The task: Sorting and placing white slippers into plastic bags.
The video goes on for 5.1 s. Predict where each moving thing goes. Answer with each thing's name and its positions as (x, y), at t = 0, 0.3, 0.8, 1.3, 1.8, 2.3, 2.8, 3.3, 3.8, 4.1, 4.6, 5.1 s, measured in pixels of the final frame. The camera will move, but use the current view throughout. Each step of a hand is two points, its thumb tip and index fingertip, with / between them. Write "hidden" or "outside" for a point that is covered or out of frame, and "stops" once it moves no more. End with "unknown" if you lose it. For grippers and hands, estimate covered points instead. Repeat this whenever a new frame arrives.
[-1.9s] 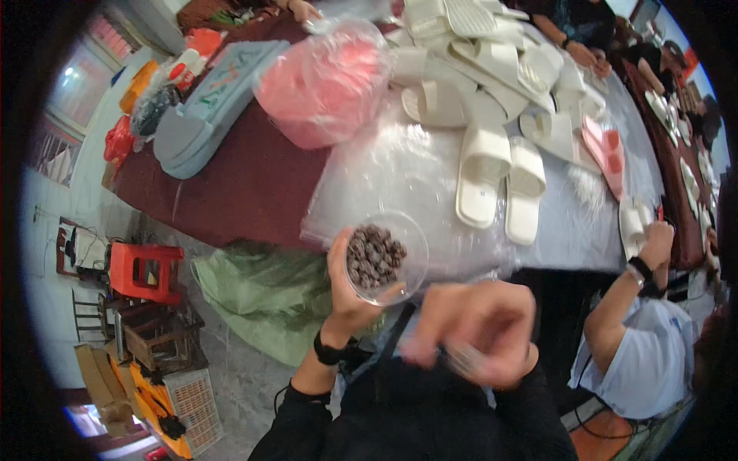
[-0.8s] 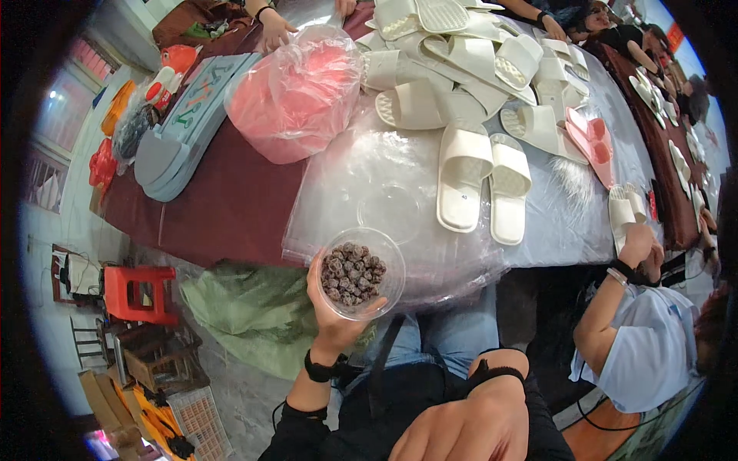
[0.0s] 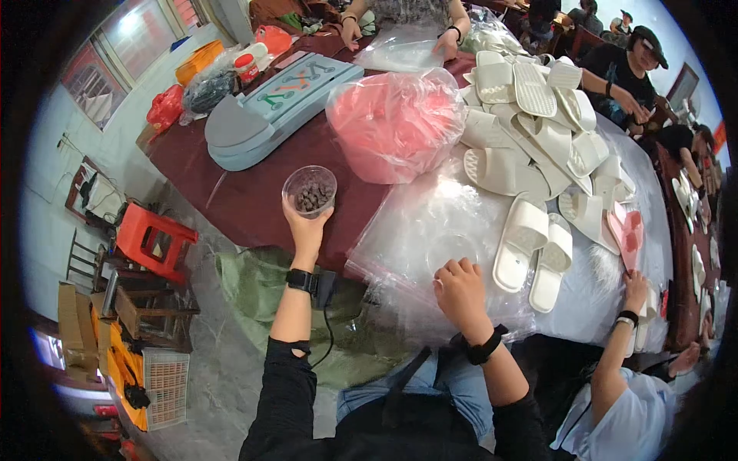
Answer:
clear plastic tub of dark fruit: (309, 194) (312, 189) (312, 189) (312, 189) (312, 189) (312, 189) (302, 174) (299, 149) stops
clear round lid: (452, 255) (401, 284) (304, 184) (306, 185) (315, 182) (316, 184) (301, 168) (297, 143) stops
green woven sack: (294, 323) (294, 323) (294, 323) (294, 323) (294, 323) (294, 323) (294, 323) (294, 323) (307, 318) (336, 318) (318, 324) (318, 324)
left hand: (330, 209)/(284, 193) (395, 292)/(368, 236) (316, 208)/(295, 163) (324, 210)/(313, 171) (337, 203)/(331, 170) (339, 209)/(335, 173) (314, 191)/(302, 160) (303, 237)/(291, 242) (272, 255)/(271, 251) (302, 277)/(293, 244) (469, 313)/(474, 296) unknown
right hand: (438, 283)/(443, 281) (424, 284)/(425, 279) (405, 300)/(393, 290) (385, 330)/(376, 319) (395, 335)/(387, 330) (391, 336)/(384, 331) (389, 345)/(381, 339) (368, 357)/(365, 344) (339, 388)/(335, 386) (334, 418)/(323, 420) (477, 316)/(471, 309) (505, 257)/(517, 240)

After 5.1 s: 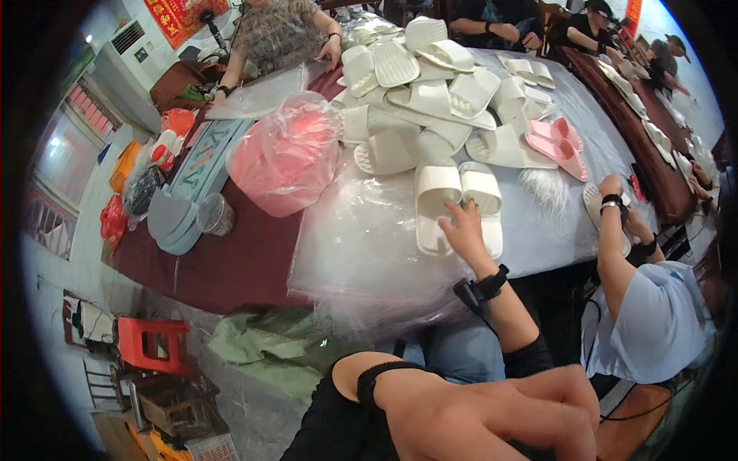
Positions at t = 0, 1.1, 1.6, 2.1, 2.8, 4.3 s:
white slipper: (437, 205) (437, 205) (437, 205) (440, 204) (399, 345) (430, 344)
white slipper: (482, 205) (482, 205) (482, 205) (485, 203) (414, 307) (466, 311)
clear plastic bag: hidden hidden hidden (384, 247) (394, 235) (407, 240)
right hand: (440, 224)/(446, 204) (440, 218)/(447, 197) (441, 222)/(448, 200) (447, 210)/(454, 195) (443, 357)/(423, 330) (450, 363)/(447, 335)

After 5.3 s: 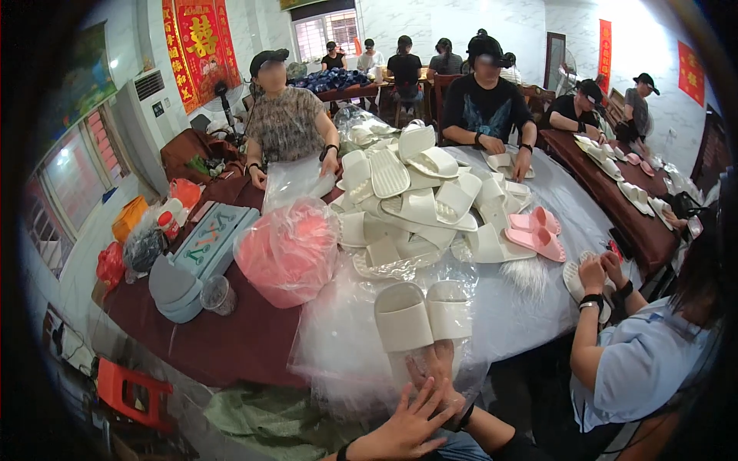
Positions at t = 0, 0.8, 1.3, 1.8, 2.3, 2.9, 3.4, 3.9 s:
white slipper: (404, 328) (380, 331) (379, 327) (383, 326) (384, 324) (399, 349) (452, 371) (315, 445)
white slipper: (450, 320) (427, 318) (425, 321) (427, 321) (430, 318) (442, 335) (387, 349) (306, 433)
clear plastic bag: (415, 328) (405, 334) (405, 334) (407, 335) (408, 333) (417, 344) (442, 367) (320, 444)
green woven sack: (271, 421) (271, 421) (271, 421) (271, 421) (271, 421) (271, 421) (271, 421) (244, 433)
left hand: (451, 444)/(461, 404) (381, 360)/(386, 353) (378, 361)/(389, 355) (391, 372)/(391, 356) (398, 370)/(401, 352) (409, 392)/(417, 370) outside/(318, 443) outside/(347, 456)
right hand: (408, 362)/(419, 335) (398, 345)/(400, 328) (405, 372)/(403, 351) (429, 378)/(427, 353) (433, 386)/(436, 362) (433, 384)/(428, 349) (485, 371)/(483, 352) (346, 437)/(336, 426)

